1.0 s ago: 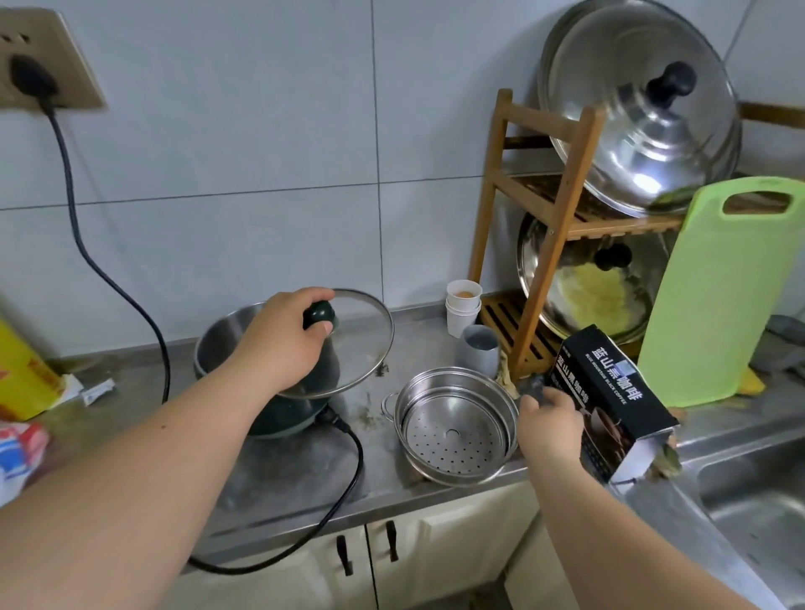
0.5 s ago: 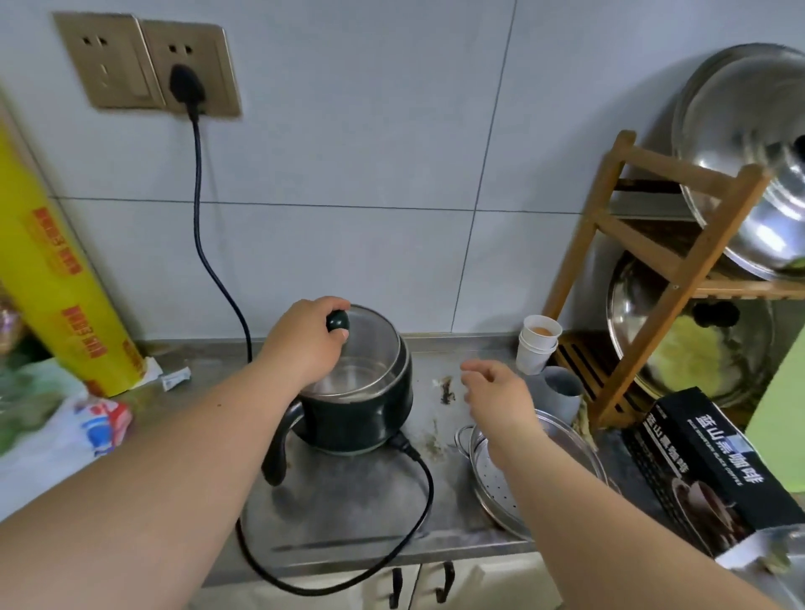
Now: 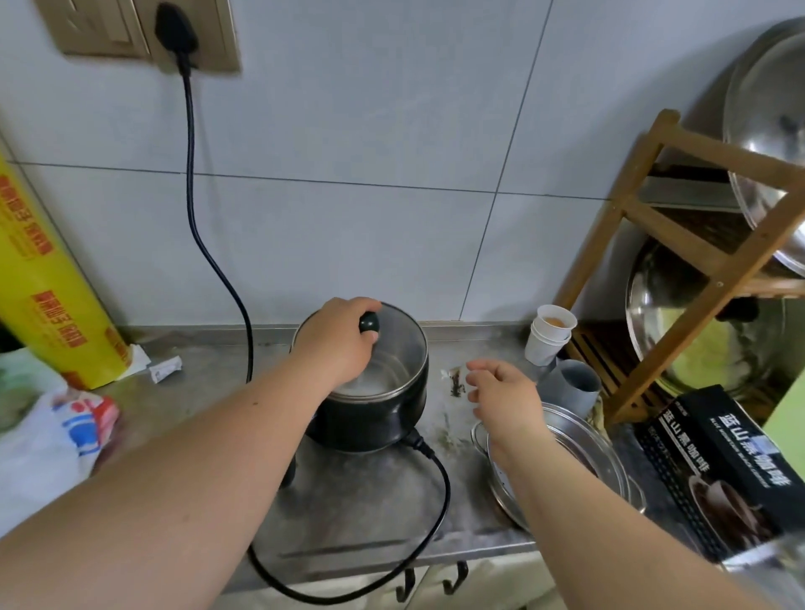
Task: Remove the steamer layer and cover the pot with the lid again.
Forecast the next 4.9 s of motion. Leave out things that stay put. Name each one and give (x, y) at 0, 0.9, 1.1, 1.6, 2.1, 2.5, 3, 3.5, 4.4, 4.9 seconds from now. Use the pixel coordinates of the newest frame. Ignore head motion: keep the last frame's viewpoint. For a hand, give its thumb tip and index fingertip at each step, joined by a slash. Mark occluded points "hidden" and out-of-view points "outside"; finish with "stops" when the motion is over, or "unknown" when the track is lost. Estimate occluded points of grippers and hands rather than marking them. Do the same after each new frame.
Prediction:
glass lid with green knob: (375, 353) (361, 350) (360, 350) (356, 288) (254, 180) (182, 295) (277, 363) (291, 372) (324, 355) (339, 345)
dark green electric pot: (367, 402) (362, 401) (364, 401) (359, 352) (268, 272) (201, 375) (283, 421) (301, 426) (328, 411) (345, 401)
black power cord: (250, 352) (250, 352) (250, 352) (260, 551) (286, 459) (363, 333) (375, 326) (378, 326) (319, 308) (319, 308)
left hand: (373, 326)/(379, 298) (313, 435)/(305, 424) (306, 441)/(309, 428) (286, 391)/(279, 361) (177, 331)/(160, 289) (142, 454)/(132, 432) (285, 478)/(269, 468) (333, 461)/(318, 473) (234, 375)/(215, 361) (289, 365)/(284, 363)
right hand: (478, 376)/(465, 367) (433, 406)/(429, 396) (429, 430)/(423, 424) (435, 452)/(447, 442) (404, 443)/(393, 433) (425, 364)/(418, 354) (418, 342)/(426, 338) (428, 355)/(429, 342) (411, 411)/(403, 388) (434, 377)/(421, 378)

